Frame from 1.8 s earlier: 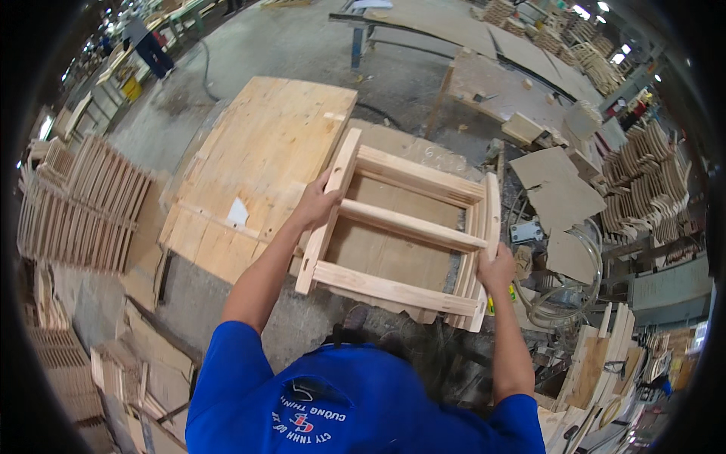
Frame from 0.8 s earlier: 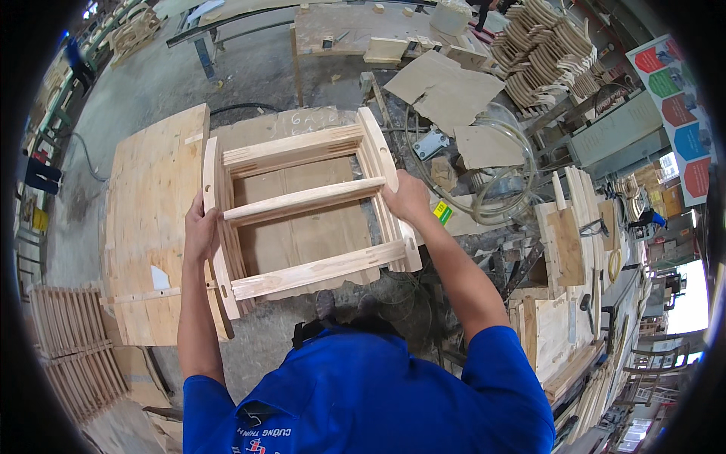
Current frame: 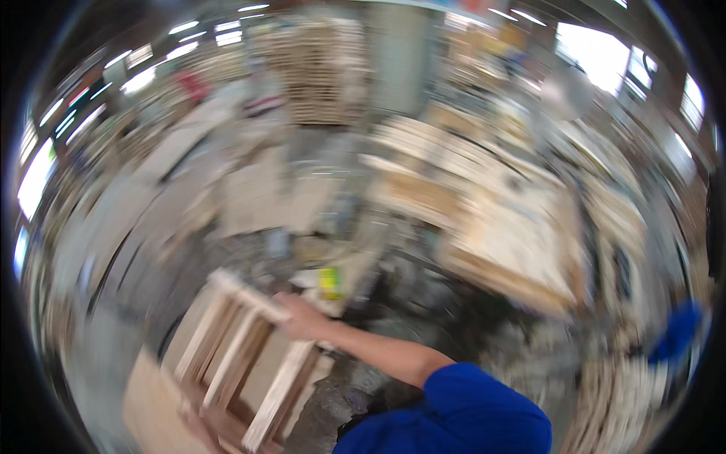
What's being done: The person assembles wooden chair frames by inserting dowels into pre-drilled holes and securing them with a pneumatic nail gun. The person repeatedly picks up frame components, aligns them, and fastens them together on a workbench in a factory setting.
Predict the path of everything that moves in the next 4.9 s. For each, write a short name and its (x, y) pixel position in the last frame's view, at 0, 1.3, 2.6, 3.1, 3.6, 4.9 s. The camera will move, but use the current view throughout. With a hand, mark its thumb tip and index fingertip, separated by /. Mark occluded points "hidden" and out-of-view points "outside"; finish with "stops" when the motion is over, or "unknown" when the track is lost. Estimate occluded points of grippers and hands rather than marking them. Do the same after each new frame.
assembled wooden chair frame: (234, 354) hidden (234, 376) stops
curved wooden side rail with holes: hidden (636, 364) (452, 211) (450, 214) (453, 210) (448, 213)
curved wooden side rail with holes: hidden (652, 367) (566, 223) (566, 224) (572, 202) (572, 202)
round wooden dowel rung: hidden hidden (400, 190) (400, 190) (400, 190) (430, 215)
left hand: (187, 398)/(176, 388) (612, 369)/(610, 363) (457, 240)/(443, 236) (449, 248)/(438, 244) (449, 246)/(444, 239) (443, 250)/(435, 244)
right hand: (277, 321)/(274, 298) (615, 375)/(625, 381) (565, 270)/(573, 262) (570, 272)/(578, 264) (470, 210)/(468, 202) (469, 237)/(464, 235)

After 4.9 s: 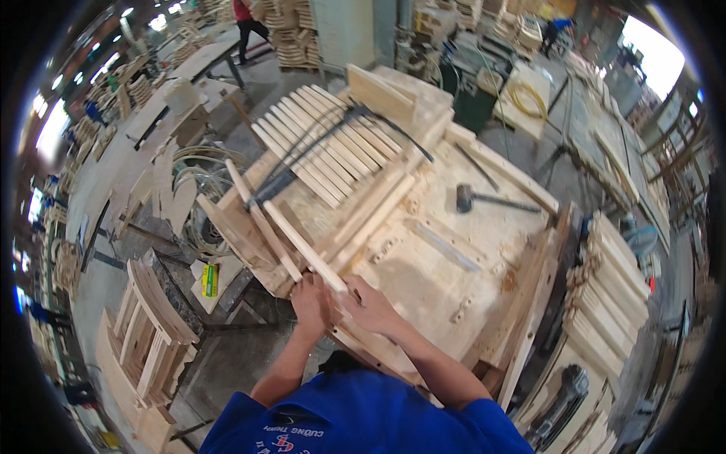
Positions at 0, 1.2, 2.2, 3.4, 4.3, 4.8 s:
curved wooden side rail with holes: (525, 340) (525, 340) (525, 340) (525, 340) (536, 323) (514, 317)
round wooden dowel rung: (304, 245) (420, 283) (427, 285) (425, 289) stops
flat wooden cross slat: hidden hidden (589, 330) (464, 233) stops
left hand: (326, 288)/(318, 277) (316, 286)/(309, 272) (450, 317)/(456, 301) (435, 219)/(439, 232) (476, 267)/(480, 249) (466, 325)/(471, 312)
right hand: (341, 295)/(346, 284) (425, 296)/(430, 288) (554, 328)/(560, 311) (470, 248)/(478, 225) (505, 375)/(524, 369) (473, 361)/(481, 365)

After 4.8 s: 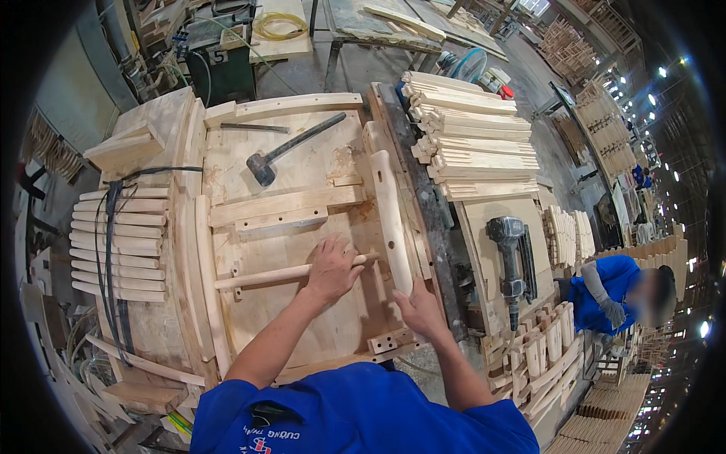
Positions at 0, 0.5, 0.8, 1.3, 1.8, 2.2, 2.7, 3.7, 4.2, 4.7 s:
curved wooden side rail with holes: (392, 236) (383, 245) (381, 244) (379, 244) (379, 243) (378, 242) (372, 245) (375, 252) stops
gray pneumatic nail gun: (510, 253) (510, 253) (510, 253) (510, 253) (510, 253) (510, 253) (510, 253) (510, 252) (490, 261) (366, 298)
left hand: (361, 269)/(354, 255) (360, 269)/(355, 253) (360, 268)/(356, 255) (339, 207)/(330, 188) (338, 209)/(329, 186) (320, 222)/(304, 188) (321, 223)/(301, 190) (297, 226)/(273, 195) (328, 239)/(297, 218) (335, 300)/(354, 303)
right hand: (396, 293)/(407, 287) (386, 299)/(399, 302) (383, 303)/(396, 302) (383, 303)/(396, 302) (384, 302)/(397, 303) (392, 301)/(403, 309) (386, 303)/(401, 310) (516, 263)/(531, 254) (489, 275)/(503, 247) (376, 328)/(389, 300)

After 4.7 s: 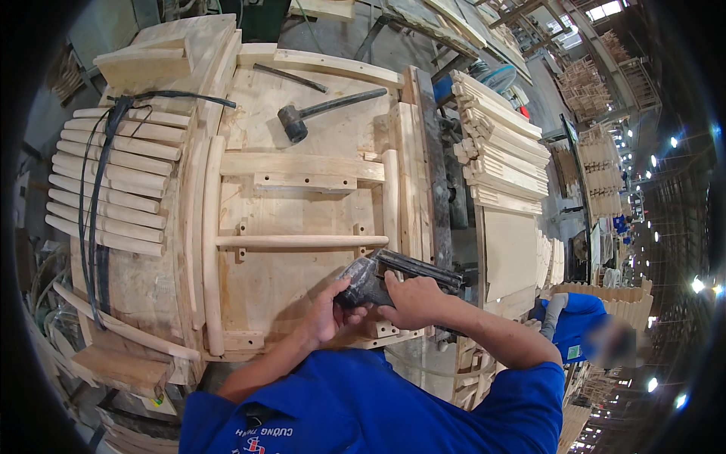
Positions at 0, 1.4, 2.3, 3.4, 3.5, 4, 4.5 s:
curved wooden side rail with holes: (211, 241) (211, 241) (211, 241) (211, 241) (211, 241) (213, 233) (270, 237)
curved wooden side rail with holes: (391, 233) (391, 233) (391, 233) (391, 233) (391, 233) (409, 228) (563, 265)
round wooden dowel rung: (302, 241) (302, 241) (302, 241) (302, 241) (302, 241) (312, 217) (423, 209)
flat wooden cross slat: (302, 165) (302, 165) (302, 165) (302, 165) (302, 165) (315, 153) (461, 95)
gray pneumatic nail gun: (386, 281) (320, 278) (264, 256) (512, 257) (518, 261) (518, 273) hidden
left hand: (347, 277)/(363, 283) (280, 291)/(303, 289) (235, 283)/(257, 275) (249, 303)/(230, 283) (252, 304)/(234, 283) (238, 284)/(230, 264) (295, 328)/(251, 298)
right hand: (384, 312)/(398, 285) (343, 298)/(310, 275) (286, 293)/(264, 261) (502, 266)/(516, 264) (510, 263)/(524, 260) (399, 286)/(406, 273) (456, 317)/(467, 293)

